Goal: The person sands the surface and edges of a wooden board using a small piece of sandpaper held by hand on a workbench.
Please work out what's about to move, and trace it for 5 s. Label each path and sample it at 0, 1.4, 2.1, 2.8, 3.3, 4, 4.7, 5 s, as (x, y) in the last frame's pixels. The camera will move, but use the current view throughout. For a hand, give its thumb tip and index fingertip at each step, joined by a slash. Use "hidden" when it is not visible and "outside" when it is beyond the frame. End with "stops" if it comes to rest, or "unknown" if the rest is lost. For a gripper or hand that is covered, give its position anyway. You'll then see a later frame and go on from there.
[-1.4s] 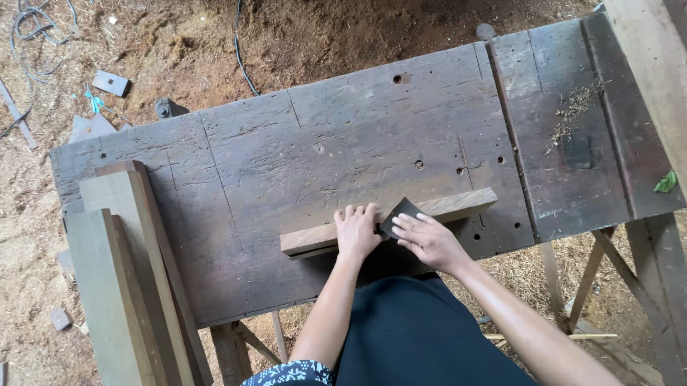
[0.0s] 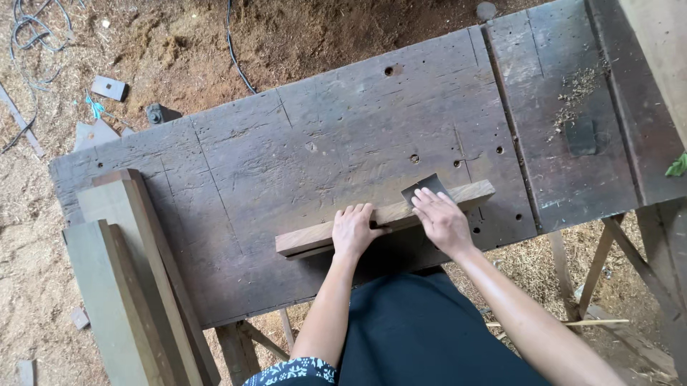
small dark piece of sandpaper: (426, 193) (401, 206) (418, 198) (420, 197) (400, 209) (394, 212) (402, 209) (407, 210)
light brown grooved wooden board: (385, 220) (386, 220) (386, 220) (385, 221) (385, 222) (366, 230) stops
left hand: (389, 232)/(369, 214) (389, 230)/(371, 217) (387, 232)/(370, 217) (390, 232)/(371, 215) (390, 233)/(371, 217) (366, 241)/(350, 225) (372, 243)/(355, 229) (374, 243)/(355, 226)
right hand: (416, 210)/(413, 199) (401, 227)/(396, 220) (409, 213)/(407, 203) (415, 207)/(412, 205) (398, 229)/(395, 220) (388, 234)/(385, 225) (393, 221)/(391, 215) (395, 221)/(400, 221)

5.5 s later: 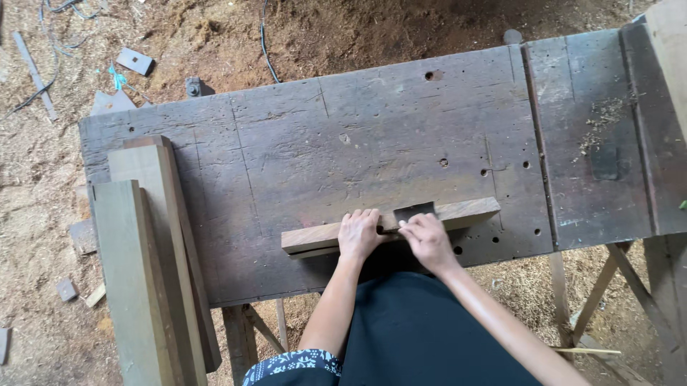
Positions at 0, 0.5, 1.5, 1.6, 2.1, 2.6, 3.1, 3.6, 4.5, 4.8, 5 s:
small dark piece of sandpaper: (414, 216) (422, 209) (437, 204) (424, 209) (418, 205) (398, 214) (436, 201) (405, 214) (417, 208) (412, 211) (403, 216)
left hand: (396, 238)/(375, 221) (392, 237)/(374, 220) (391, 238)/(375, 220) (393, 238)/(376, 222) (393, 236)/(376, 221) (386, 227)/(376, 212) (388, 236)/(375, 217) stops
right hand: (402, 233)/(404, 230) (417, 228)/(416, 222) (430, 217)/(424, 211) (416, 227)/(414, 226) (414, 221)/(409, 213) (385, 232)/(383, 221) (428, 209)/(424, 204) (402, 234)/(397, 230) (412, 227)/(405, 225) (408, 228)/(403, 224) (402, 236)/(397, 231)

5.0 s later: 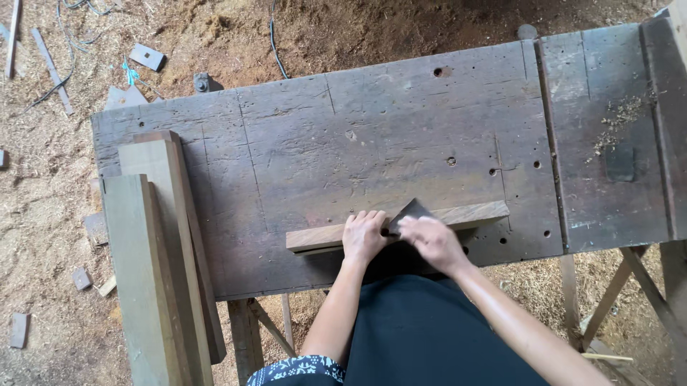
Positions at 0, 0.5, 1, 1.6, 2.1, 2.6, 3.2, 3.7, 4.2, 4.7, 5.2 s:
small dark piece of sandpaper: (409, 217) (448, 202) (418, 213) (439, 203) (428, 205) (415, 215) (415, 211) (420, 208) (438, 194) (418, 208) (417, 209)
right hand: (408, 237)/(403, 232) (438, 214)/(435, 211) (414, 231)/(410, 225) (429, 217)/(427, 213) (422, 219)/(414, 221) (408, 239)/(403, 231) (411, 235)/(406, 227) (416, 229)/(411, 228) (428, 208)/(426, 204) (416, 229)/(411, 227) (412, 230)/(409, 227)

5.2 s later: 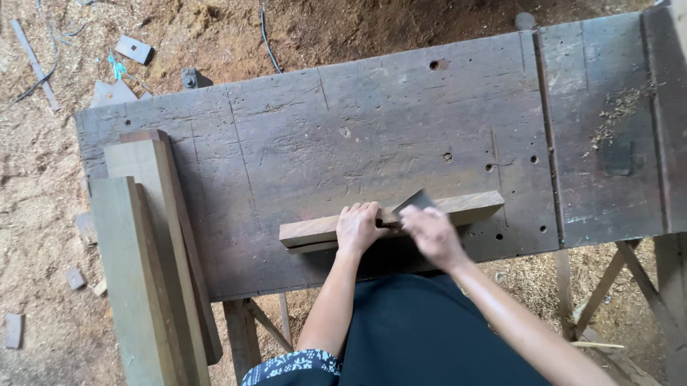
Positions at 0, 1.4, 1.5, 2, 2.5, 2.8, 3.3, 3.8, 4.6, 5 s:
small dark piece of sandpaper: (414, 206) (418, 205) (415, 207) (438, 197) (421, 211) (423, 211) (451, 201) (422, 211) (450, 199) (448, 202)
right hand: (409, 227)/(406, 224) (409, 225)/(405, 219) (407, 231)/(402, 221) (424, 212)/(423, 205) (414, 236)/(409, 228) (415, 236)/(412, 229) (439, 217)/(435, 216) (416, 235)/(413, 230) (429, 218)/(427, 211) (435, 217)/(431, 203)

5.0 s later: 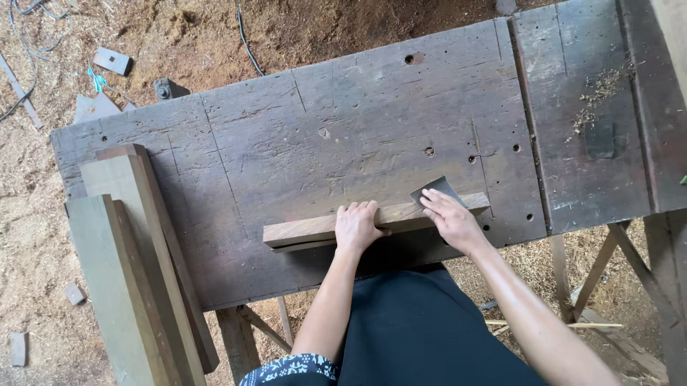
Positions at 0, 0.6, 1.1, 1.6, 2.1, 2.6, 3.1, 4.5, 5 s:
small dark piece of sandpaper: (438, 195) (417, 200) (401, 210) (434, 193) (405, 204) (399, 210) (422, 195) (415, 194) (410, 198)
left hand: (389, 233)/(373, 214) (386, 228)/(376, 213) (380, 214)/(378, 207) (394, 232)/(378, 215) (393, 228)/(376, 214) (379, 213)/(380, 211) (391, 232)/(374, 217) stops
right hand: (426, 212)/(421, 197) (413, 218)/(407, 209) (394, 232)/(390, 222) (427, 205)/(423, 199) (408, 225)/(398, 221) (397, 233)/(390, 226) (412, 206)/(408, 201) (409, 211)/(406, 209) (404, 217)/(400, 214)

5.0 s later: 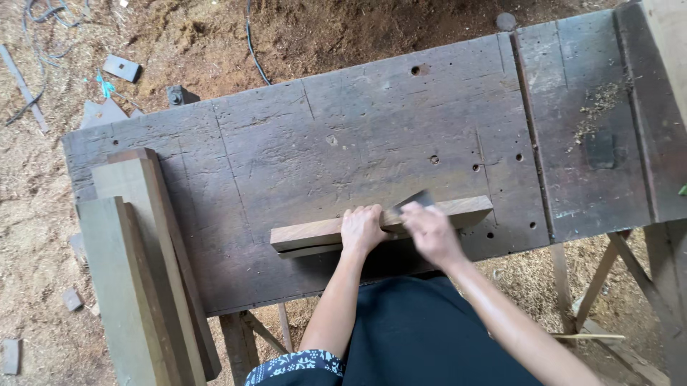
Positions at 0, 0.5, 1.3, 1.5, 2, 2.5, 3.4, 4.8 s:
small dark piece of sandpaper: (413, 205) (405, 213) (446, 201) (419, 218) (441, 206) (429, 214) (455, 212) (457, 212)
left hand: (395, 236)/(377, 222) (386, 223)/(378, 218) (393, 238)/(382, 215) (389, 233)/(383, 214) (387, 238)/(381, 215) (393, 235)/(393, 214) (402, 242)/(395, 224) (405, 242)/(395, 223)
right hand: (408, 223)/(403, 220) (405, 234)/(399, 229) (437, 213)/(432, 210) (413, 241)/(407, 232) (431, 220)/(426, 215) (416, 237)/(412, 226) (438, 224)/(436, 213) (440, 222)/(440, 213)

